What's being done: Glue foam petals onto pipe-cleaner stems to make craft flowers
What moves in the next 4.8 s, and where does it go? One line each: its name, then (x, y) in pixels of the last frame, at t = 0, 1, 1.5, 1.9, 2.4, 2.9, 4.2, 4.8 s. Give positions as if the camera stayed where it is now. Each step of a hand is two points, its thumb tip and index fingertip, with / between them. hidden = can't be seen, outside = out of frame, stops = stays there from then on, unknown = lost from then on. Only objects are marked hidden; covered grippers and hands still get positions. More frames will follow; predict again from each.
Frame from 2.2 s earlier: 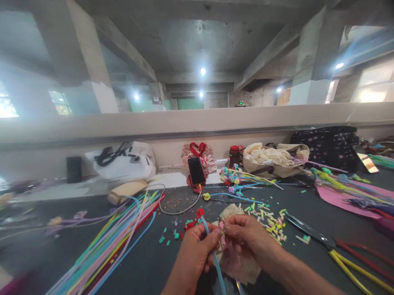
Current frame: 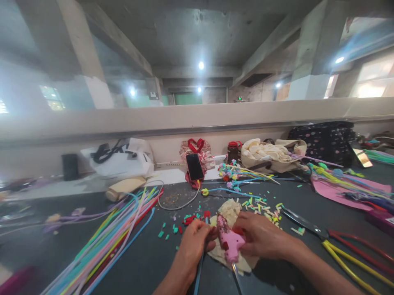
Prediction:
blue pipe-cleaner stem with red tip: (203, 250) (202, 234) (202, 233) (202, 233) (203, 233) (203, 234) (203, 233) (191, 226)
pink hot glue gun: (231, 241) (251, 209) (249, 209) (247, 208) (247, 208) (245, 209) (245, 209) (239, 222)
small yellow petal: hidden (210, 213) (210, 212) (210, 212) (211, 213) (211, 213) (211, 213) (199, 203)
left hand: (213, 225)/(211, 231) (209, 216)/(210, 224) (208, 214)/(209, 223) (209, 216)/(209, 223) (210, 216)/(209, 223) (210, 215)/(209, 222) (209, 216)/(208, 223) (198, 208)/(199, 215)
right hand: (248, 249)/(239, 239) (248, 221)/(239, 232) (245, 218)/(240, 234) (244, 218)/(244, 239) (244, 219)/(248, 242) (243, 221)/(243, 239) (242, 220)/(242, 238) (242, 234)/(239, 228)

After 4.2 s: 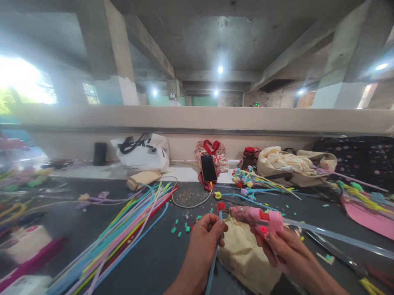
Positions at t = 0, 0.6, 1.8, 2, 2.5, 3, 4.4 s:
blue pipe-cleaner stem with red tip: (219, 238) (208, 228) (230, 251) (234, 253) (233, 257) (234, 258) (234, 246)
pink hot glue gun: (267, 220) (256, 234) (254, 250) stops
small yellow petal: (227, 218) (216, 206) (247, 232) (252, 237) (249, 241) (250, 242) (243, 221)
left hand: (226, 221)/(224, 228) (215, 210)/(215, 218) (242, 240)/(242, 255) (243, 242)/(244, 259) (242, 245)/(243, 261) (242, 247)/(241, 262) (242, 235)/(242, 253)
right hand: (264, 232)/(261, 252) (259, 247)/(256, 240) (260, 226)/(259, 230) (259, 235)/(258, 239) (259, 241)/(254, 244) (260, 241)/(255, 246) (249, 240)/(240, 221)

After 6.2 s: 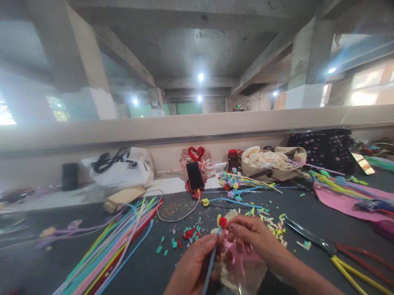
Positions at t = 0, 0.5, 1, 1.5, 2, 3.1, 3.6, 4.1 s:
blue pipe-cleaner stem with red tip: (215, 247) (219, 251) (214, 251) (215, 250) (217, 252) (216, 256) (218, 257) (221, 259)
small yellow petal: (219, 220) (221, 224) (217, 221) (219, 221) (221, 222) (217, 223) (218, 226) (222, 228)
small yellow petal: hidden hidden hidden hidden hidden (228, 235) (225, 244) (229, 252)
left hand: (220, 236)/(222, 243) (224, 240)/(224, 252) (221, 237)/(219, 248) (223, 238)/(219, 252) (226, 240)/(220, 256) (221, 237)/(222, 253) (224, 240)/(223, 254) (226, 243)/(226, 261)
right hand: (231, 226)/(227, 234) (229, 244)/(224, 237) (258, 219)/(262, 230) (275, 219)/(278, 226) (290, 231)/(296, 244) (232, 239)/(234, 240) (228, 249)/(228, 252) (229, 259)/(233, 256)

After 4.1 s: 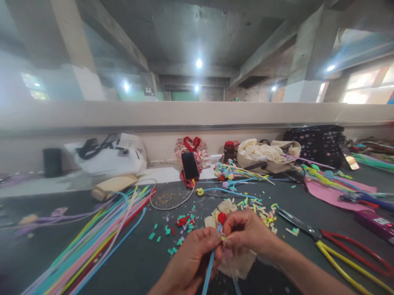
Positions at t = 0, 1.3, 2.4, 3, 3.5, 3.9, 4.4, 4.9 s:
blue pipe-cleaner stem with red tip: (215, 246) (209, 241) (208, 246) (214, 241) (214, 239) (207, 246) (202, 246) (203, 248)
pink hot glue gun: (230, 247) (230, 247) (258, 210) (247, 216) (274, 193) (253, 217) (249, 223) (240, 226)
small yellow petal: (217, 216) (210, 210) (203, 218) (210, 214) (209, 212) (210, 218) stops
small yellow petal: (223, 238) (219, 231) (213, 237) (218, 231) (220, 231) (217, 240) hidden hidden
cream cloth: (231, 245) (231, 245) (239, 238) (240, 243) (239, 247) stops
left hand: (220, 231)/(220, 247) (217, 226)/(215, 245) (215, 234)/(213, 240) (218, 224)/(215, 231) (216, 224)/(218, 233) (214, 233)/(218, 249) (208, 237)/(210, 243) (207, 239)/(210, 244)
right hand: (223, 245)/(226, 243) (223, 234)/(220, 234) (260, 214)/(252, 218) (252, 220)/(245, 227) (276, 199)/(261, 210) (260, 225)/(249, 242) (260, 231)/(255, 251) (253, 234)/(258, 253)

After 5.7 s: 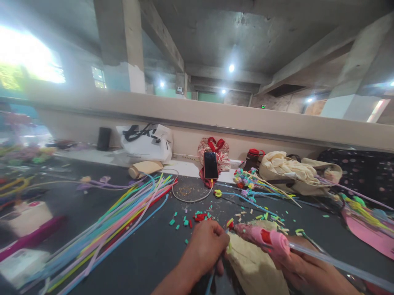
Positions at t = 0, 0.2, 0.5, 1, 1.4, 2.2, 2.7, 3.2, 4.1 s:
blue pipe-cleaner stem with red tip: (220, 249) (221, 249) (221, 249) (218, 231) (225, 240) (226, 244) (232, 255) (230, 262) (230, 263)
pink hot glue gun: (271, 240) (273, 238) (272, 239) (251, 258) (257, 263) stops
small yellow petal: (230, 221) (230, 221) (230, 221) (222, 203) (229, 210) (232, 216) (245, 236) hidden hidden
small yellow petal: hidden hidden hidden (229, 226) (236, 233) (237, 236) (250, 237) (246, 244) (247, 247)
left hand: (226, 241)/(228, 246) (226, 242)/(229, 247) (227, 241)/(229, 247) (225, 221)/(226, 227) (232, 226)/(235, 239) (238, 234)/(238, 247) (241, 255)/(239, 263) (241, 262)/(241, 269) (241, 260)/(240, 266)
right hand: (282, 255)/(280, 272) (283, 252)/(280, 270) (283, 255)/(280, 271) (266, 270)/(260, 264) (239, 245)/(240, 242) (243, 240)/(242, 245) (256, 238)/(255, 242) (254, 247)/(253, 254) (253, 246)/(252, 257)

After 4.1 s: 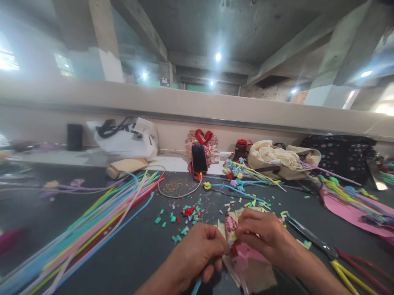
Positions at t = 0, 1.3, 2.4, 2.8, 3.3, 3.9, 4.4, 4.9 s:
blue pipe-cleaner stem with red tip: (217, 255) (222, 245) (223, 246) (223, 246) (220, 243) (213, 236) (217, 241) (217, 243)
pink hot glue gun: (244, 252) (244, 252) (244, 252) (244, 252) (244, 252) (244, 252) (240, 248) (281, 209)
small yellow petal: hidden (233, 227) (234, 225) (234, 224) (231, 221) (222, 212) (217, 212) (215, 213)
small yellow petal: (234, 237) (237, 222) (239, 221) (239, 220) (235, 218) (227, 212) (222, 211) (220, 212)
left hand: (229, 250)/(227, 256) (230, 235)/(230, 249) (233, 236)/(230, 254) (232, 235)/(229, 250) (232, 232)/(230, 247) (224, 223)/(225, 237) (224, 223)/(224, 234) (221, 222)/(222, 234)
right hand: (239, 235)/(239, 246) (247, 229)/(235, 220) (257, 222)/(235, 217) (257, 223)/(236, 221) (255, 216)/(239, 210) (252, 211)/(255, 227) (258, 260)/(247, 249) (285, 217)/(271, 218)

